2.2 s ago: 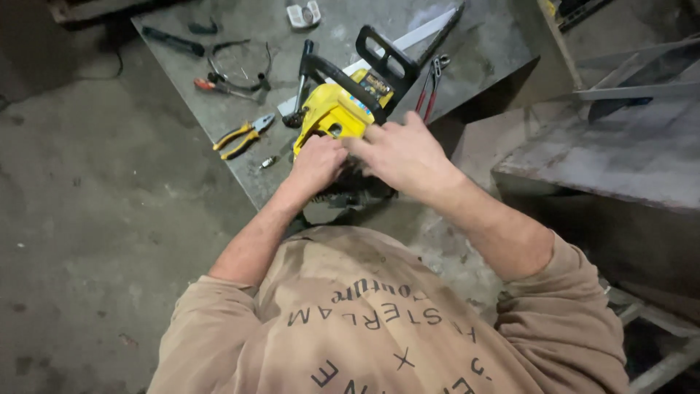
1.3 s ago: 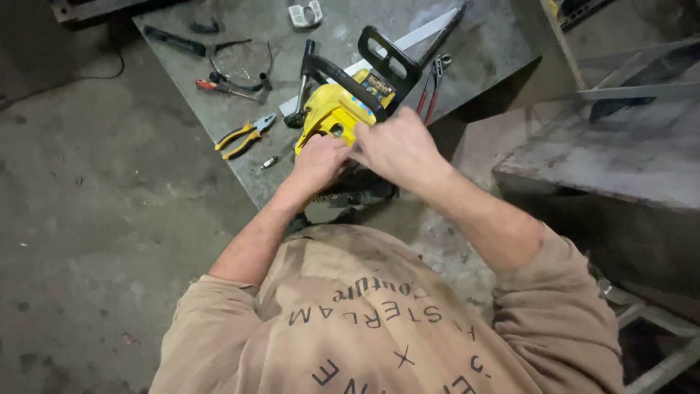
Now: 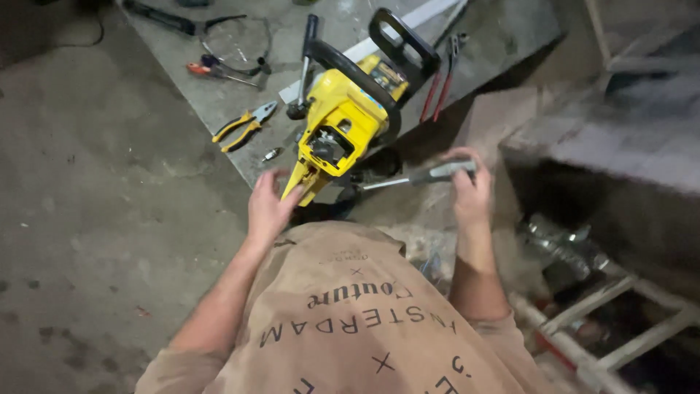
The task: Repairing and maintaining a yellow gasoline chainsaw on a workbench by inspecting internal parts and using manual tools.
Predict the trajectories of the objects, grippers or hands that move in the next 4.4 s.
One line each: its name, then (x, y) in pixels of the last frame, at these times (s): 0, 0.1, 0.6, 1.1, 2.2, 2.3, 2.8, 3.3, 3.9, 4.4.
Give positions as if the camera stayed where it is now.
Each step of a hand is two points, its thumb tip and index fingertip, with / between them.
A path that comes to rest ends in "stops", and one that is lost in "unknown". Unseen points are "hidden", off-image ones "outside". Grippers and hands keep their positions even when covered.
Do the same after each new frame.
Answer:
yellow chainsaw: (348, 109) (348, 108) (349, 108) (366, 117) (373, 127) (375, 126) (371, 129) (360, 135) (336, 158) (339, 155)
grey-handled screwdriver: (432, 174) (427, 172) (374, 188) (355, 207) (366, 223) (367, 222) (370, 218) (467, 188) (384, 157) (377, 152)
left hand: (300, 188)/(278, 169) (327, 186)/(288, 135) (342, 169)/(324, 105) (358, 148)/(352, 111) (358, 155)/(364, 111) (359, 155)/(367, 114) (356, 157)/(361, 111) (355, 153)/(360, 111) (351, 143)/(355, 122) (354, 150)/(353, 130)
right hand: (456, 170)/(451, 156) (438, 171)/(434, 158) (367, 195)/(369, 186) (348, 210)/(350, 204) (359, 225)/(362, 220) (360, 224)/(362, 220) (363, 220)/(366, 215) (475, 200)/(467, 177) (371, 171)/(385, 150) (368, 164)/(366, 144)

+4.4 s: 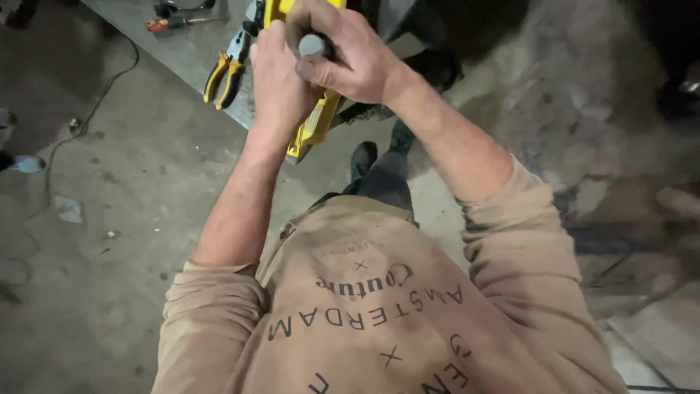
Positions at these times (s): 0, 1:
yellow chainsaw: (308, 77) (282, 11)
left hand: (325, 61)/(309, 35) (326, 59)/(318, 48)
right hand: (299, 68)/(301, 42) (297, 68)/(282, 58)

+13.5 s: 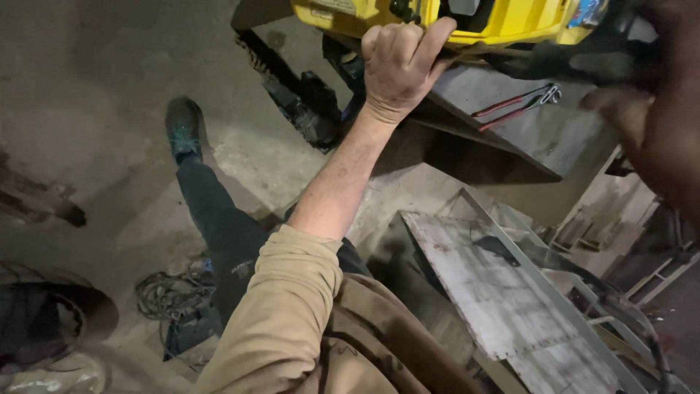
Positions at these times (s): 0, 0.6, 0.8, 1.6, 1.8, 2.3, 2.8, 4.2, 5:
yellow chainsaw: (487, 20) (485, 17) (483, 19) (483, 12) outside outside outside outside outside
grey-handled screwdriver: hidden (551, 64) (564, 55) (563, 38) (627, 57) (446, 198) (432, 118) outside outside
left hand: (449, 53)/(453, 26) (447, 49)/(447, 25) (446, 52)/(445, 25) (438, 60)/(438, 25) (415, 93)/(409, 36) (283, 142)/(292, 135) (386, 86)/(380, 95) outside outside

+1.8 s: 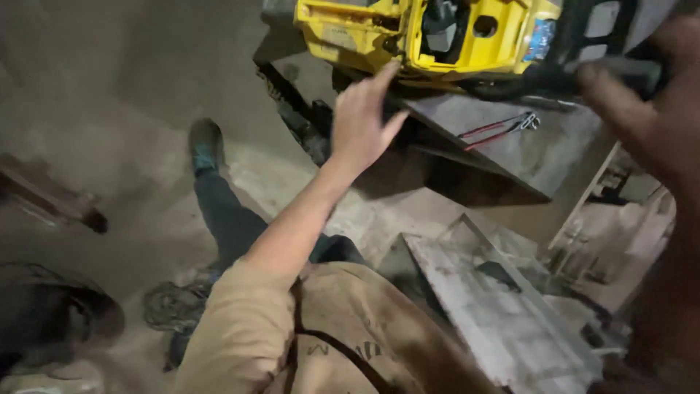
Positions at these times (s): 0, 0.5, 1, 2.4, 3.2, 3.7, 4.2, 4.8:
yellow chainsaw: (481, 35) (481, 35) (481, 35) outside outside outside stops
grey-handled screwdriver: (580, 77) (431, 209) (411, 137) outside outside outside outside outside
left hand: (398, 113)/(388, 64) (279, 163)/(287, 156) (369, 110)/(364, 118) outside outside outside outside outside
right hand: (586, 78)/(606, 69) (469, 221)/(449, 204) (392, 132)/(404, 121) outside outside outside outside outside

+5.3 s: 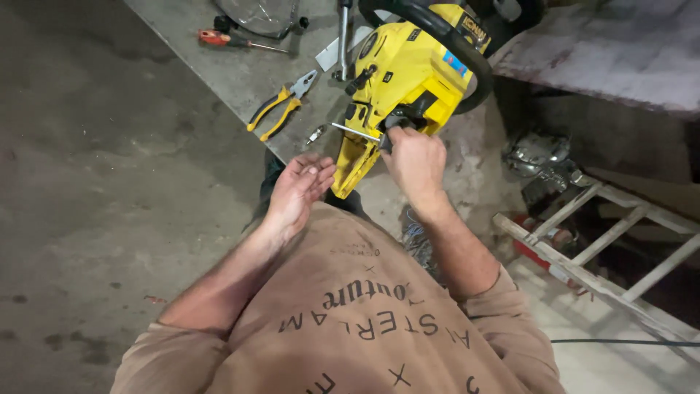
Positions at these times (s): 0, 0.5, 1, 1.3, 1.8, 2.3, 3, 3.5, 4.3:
grey-handled screwdriver: (377, 140) (378, 141) (376, 137) (382, 139) (451, 189) (450, 196) (447, 189) (447, 188) (480, 95)
left hand: (313, 167)/(318, 158) (297, 159)/(303, 148) (296, 148)/(303, 155) (292, 142)/(297, 148) (327, 111)/(327, 109) (351, 114)/(348, 110) (353, 116)/(353, 110) (363, 109)/(357, 104) (359, 134)/(355, 95)
right hand: (382, 153)/(394, 143) (384, 155)/(396, 146) (383, 147)/(393, 143) (386, 149)/(398, 142) (436, 190)/(440, 182) (438, 203)/(437, 194) (437, 196)/(436, 187) (437, 193)/(435, 186) (462, 92)/(482, 63)

